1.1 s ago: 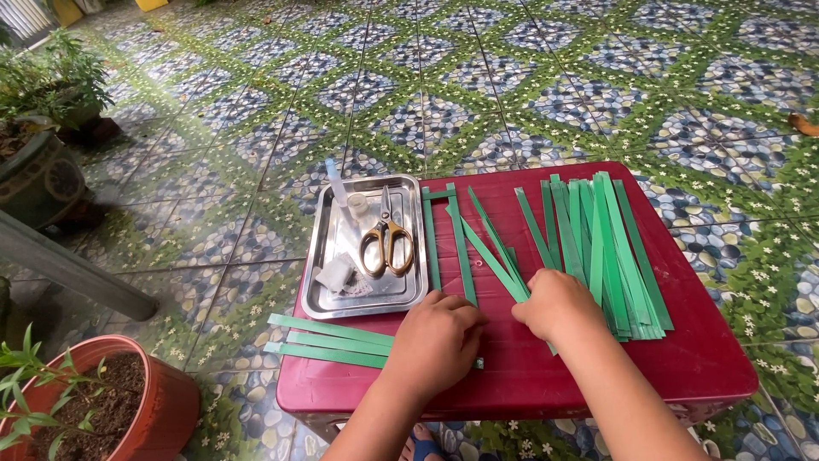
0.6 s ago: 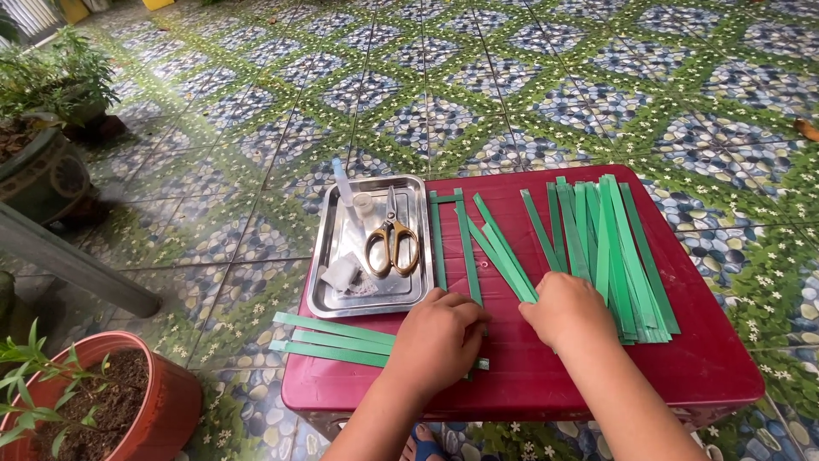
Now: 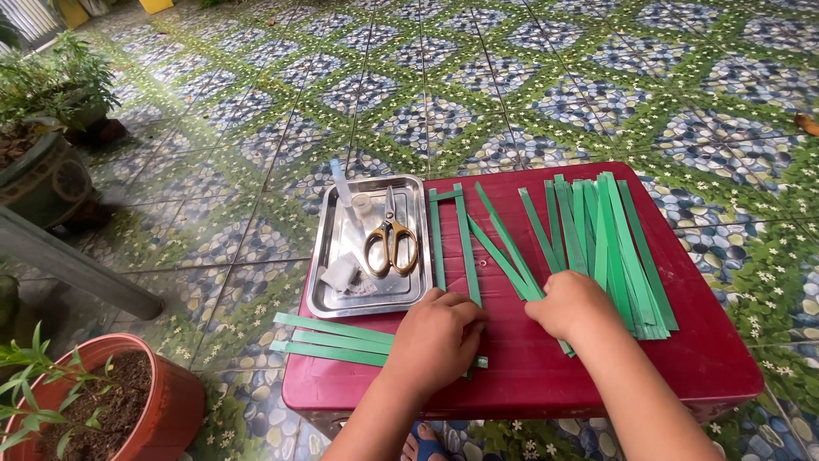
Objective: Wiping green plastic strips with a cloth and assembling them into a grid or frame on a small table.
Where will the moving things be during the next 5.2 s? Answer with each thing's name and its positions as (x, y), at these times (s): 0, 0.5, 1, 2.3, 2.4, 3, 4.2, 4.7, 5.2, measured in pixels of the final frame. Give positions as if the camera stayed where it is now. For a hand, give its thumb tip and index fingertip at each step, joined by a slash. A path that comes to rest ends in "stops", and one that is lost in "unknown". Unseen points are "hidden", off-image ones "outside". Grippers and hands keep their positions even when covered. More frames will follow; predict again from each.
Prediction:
bunch of green plastic strips: (517, 269) (468, 281) (457, 298) (462, 289) (488, 281) (486, 282) (516, 253) (542, 245) (561, 239)
green plastic strip: hidden hidden hidden (434, 298) (431, 298) (424, 291) (473, 251) (445, 234) (444, 232)
green plastic strip: hidden hidden hidden hidden (443, 274) (449, 284) (454, 304) (447, 252) (458, 253)
left hand: (477, 324)/(484, 320) (463, 281)/(478, 278) (456, 285)/(475, 288) (456, 277)/(471, 277) (449, 269)/(473, 275) (455, 277)/(470, 278) (487, 318)/(474, 320) (448, 311)/(429, 306) (442, 312)/(434, 309)
right hand: (532, 305)/(545, 299) (480, 334)/(479, 341) (468, 330)/(473, 339) (461, 332)/(475, 349) (462, 321)/(477, 340) (460, 323)/(478, 334) (494, 270)/(508, 292) (515, 270)/(509, 265) (530, 264)/(521, 259)

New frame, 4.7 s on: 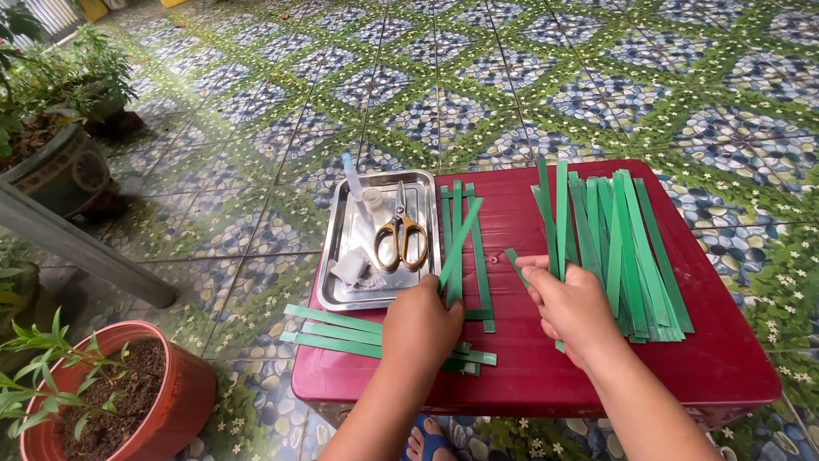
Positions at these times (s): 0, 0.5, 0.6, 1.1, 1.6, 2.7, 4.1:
bunch of green plastic strips: (557, 243) (576, 237) (583, 234) (585, 232) (578, 234) stops
green plastic strip: (457, 230) (456, 229) (463, 229) (452, 234) (426, 246) (425, 233) hidden
green plastic strip: (458, 248) (470, 250) (472, 249) (433, 243) (405, 232) (494, 246) (390, 215)
rectangular frame of green strips: (466, 256) (466, 256) (466, 256) (466, 256) (466, 256) (474, 255) (419, 245)
left hand: (458, 308)/(439, 303) (452, 309)/(444, 305) (458, 312)/(448, 307) (442, 301)/(436, 304) (421, 263)/(405, 264) (484, 305)/(456, 294) (395, 265)/(382, 266)
right hand: (528, 269)/(522, 263) (543, 263)/(534, 257) (549, 262)/(539, 256) (554, 261)/(546, 255) (554, 262)/(543, 256) stops

